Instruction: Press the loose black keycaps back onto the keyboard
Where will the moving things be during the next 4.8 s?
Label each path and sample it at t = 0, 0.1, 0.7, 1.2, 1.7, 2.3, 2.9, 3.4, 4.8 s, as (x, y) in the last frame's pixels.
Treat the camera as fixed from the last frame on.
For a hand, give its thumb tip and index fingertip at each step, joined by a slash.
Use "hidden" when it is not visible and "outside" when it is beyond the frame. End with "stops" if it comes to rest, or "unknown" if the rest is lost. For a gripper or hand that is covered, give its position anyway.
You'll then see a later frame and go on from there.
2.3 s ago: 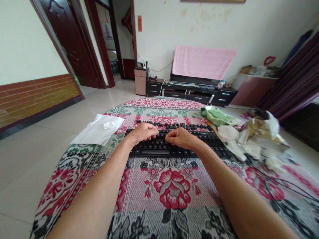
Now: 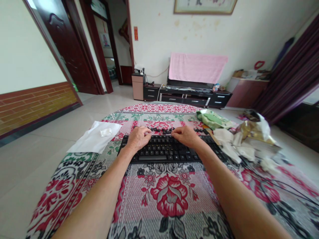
black keycap: hidden hidden (164, 130) (165, 130) (168, 145) (168, 147) stops
right hand: (173, 136)/(171, 138) (175, 133)/(172, 134) (167, 133)/(164, 131) (168, 132)/(166, 132) (171, 148)/(168, 147) (171, 149)/(170, 150) (170, 147)/(174, 151) (170, 146)/(171, 150) (169, 147)/(170, 150)

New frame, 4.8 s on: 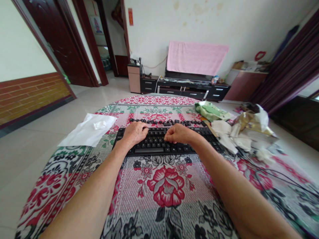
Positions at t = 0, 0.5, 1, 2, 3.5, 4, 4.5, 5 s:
left hand: (147, 129)/(148, 128) (147, 129)/(148, 128) (155, 132)/(155, 130) (170, 141)/(167, 142) (167, 141)/(164, 142) (165, 140)/(163, 142) stops
right hand: (166, 139)/(167, 142) (166, 139)/(167, 141) (185, 131)/(182, 131) (177, 139)/(174, 140) (173, 140)/(171, 140) (174, 140)/(171, 141) (179, 138)/(176, 139) (178, 139)/(176, 141)

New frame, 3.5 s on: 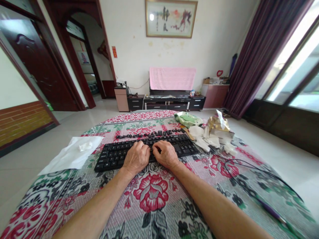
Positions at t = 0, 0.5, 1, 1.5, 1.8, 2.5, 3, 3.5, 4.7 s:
left hand: (149, 149)/(148, 152) (148, 149)/(147, 152) (147, 150)/(147, 151) (146, 150)/(147, 152) (146, 150)/(146, 152) (146, 150)/(146, 152) (146, 151)/(145, 154) (146, 150)/(145, 154) (103, 147)/(104, 148)
right hand: (155, 148)/(154, 149) (155, 147)/(154, 149) (160, 145)/(158, 147) (159, 146)/(158, 148) (159, 146)/(158, 148) (159, 147)/(157, 148) (184, 135)/(182, 134) (189, 140)/(187, 139) (190, 141)/(187, 140)

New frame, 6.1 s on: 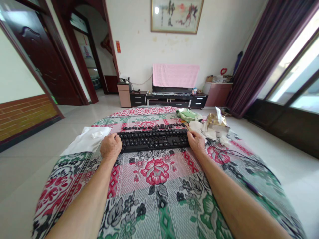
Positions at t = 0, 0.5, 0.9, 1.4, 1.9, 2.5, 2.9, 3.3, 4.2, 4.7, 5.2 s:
left hand: (118, 136)/(117, 135) (118, 136)/(117, 135) (117, 135)/(117, 134) (136, 136)/(137, 135) (138, 139)/(139, 138) (139, 135)/(141, 135) (145, 130)/(146, 133) stops
right hand: (190, 133)/(188, 133) (190, 133)/(187, 133) (190, 133)/(187, 133) (190, 133)/(187, 133) (189, 133)/(187, 133) (190, 132)/(188, 133) (189, 132)/(188, 132) (190, 131)/(189, 132) (157, 126)/(156, 126) stops

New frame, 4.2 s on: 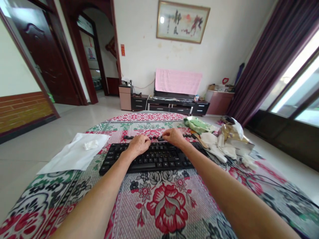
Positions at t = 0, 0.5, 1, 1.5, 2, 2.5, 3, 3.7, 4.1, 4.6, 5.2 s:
black keycap: (162, 138) (159, 139) (161, 137) (162, 153) (162, 154) (161, 155) (162, 154) (161, 154) (161, 155) hidden hidden
left hand: (150, 141)/(151, 144) (150, 141)/(150, 144) (151, 141)/(150, 144) (150, 142)/(150, 145) (150, 141)/(150, 144) (160, 152)/(160, 153) (159, 154)/(159, 155) (159, 154)/(159, 155) (160, 153)/(160, 155) (148, 141)/(147, 144) (148, 140)/(148, 144)
right hand: (165, 137)/(163, 137) (161, 140)/(159, 139) (164, 139)/(163, 139) (165, 155)/(162, 155) (164, 155)/(163, 156) (165, 156)/(164, 156) (165, 154)/(163, 156) (165, 156)/(163, 156) (165, 156)/(163, 157) (168, 138)/(165, 138) (165, 140)/(165, 140)

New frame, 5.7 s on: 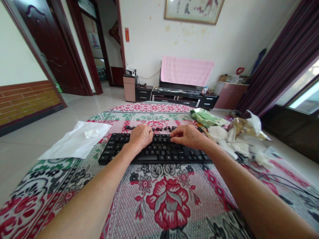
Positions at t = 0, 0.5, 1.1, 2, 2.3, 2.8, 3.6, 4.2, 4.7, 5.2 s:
black keycap: (170, 137) (170, 147) stops
left hand: (151, 132)/(150, 135) (152, 131)/(150, 135) (166, 141)/(165, 141) (168, 146)/(168, 147) stops
right hand: (174, 139)/(171, 139) (174, 148)/(171, 148) (174, 150)/(172, 150) (173, 149)/(171, 149) (173, 148)/(172, 149) (173, 147)/(171, 148) (175, 147)/(172, 150) stops

